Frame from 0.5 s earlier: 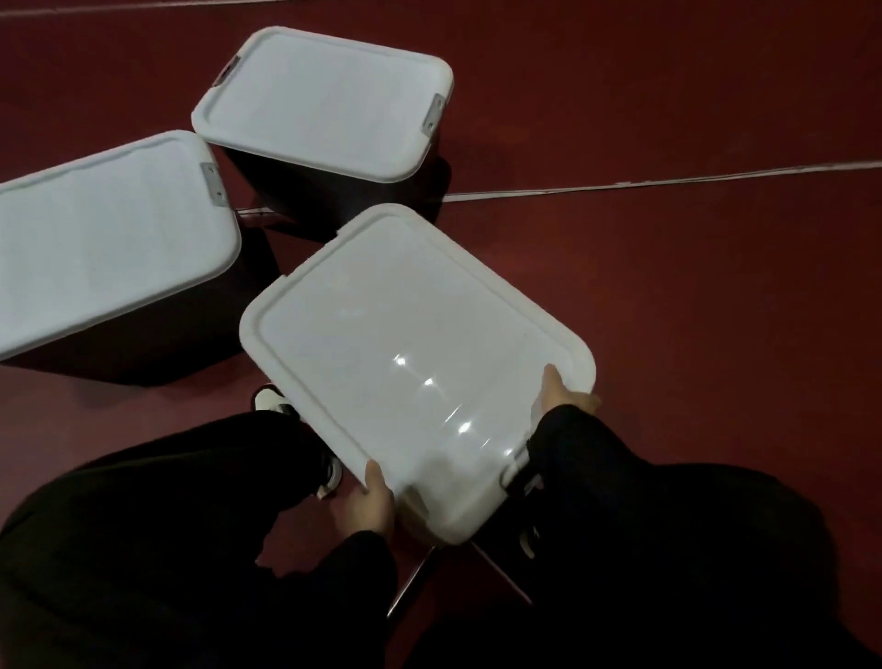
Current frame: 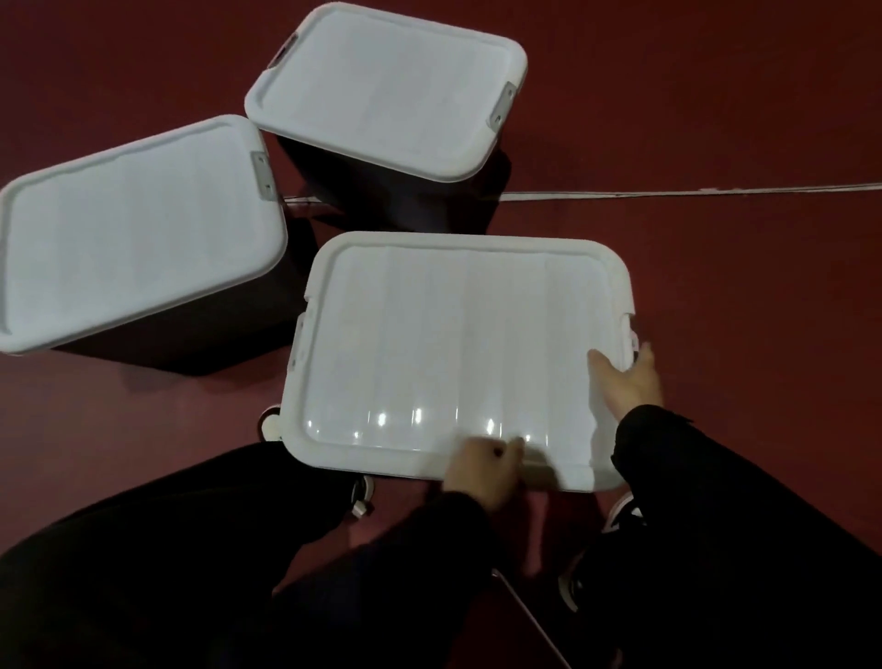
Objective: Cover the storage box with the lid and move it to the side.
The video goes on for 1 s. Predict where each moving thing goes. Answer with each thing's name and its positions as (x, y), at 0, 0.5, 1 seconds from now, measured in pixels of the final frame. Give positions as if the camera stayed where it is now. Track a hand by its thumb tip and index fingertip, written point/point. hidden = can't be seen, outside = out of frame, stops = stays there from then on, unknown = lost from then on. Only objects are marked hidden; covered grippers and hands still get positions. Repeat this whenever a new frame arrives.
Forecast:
left hand: (521, 440)/(513, 471) (317, 367)/(293, 372) (306, 381)/(299, 347)
right hand: (595, 353)/(632, 341) (611, 364)/(634, 368) (620, 379)/(641, 359)

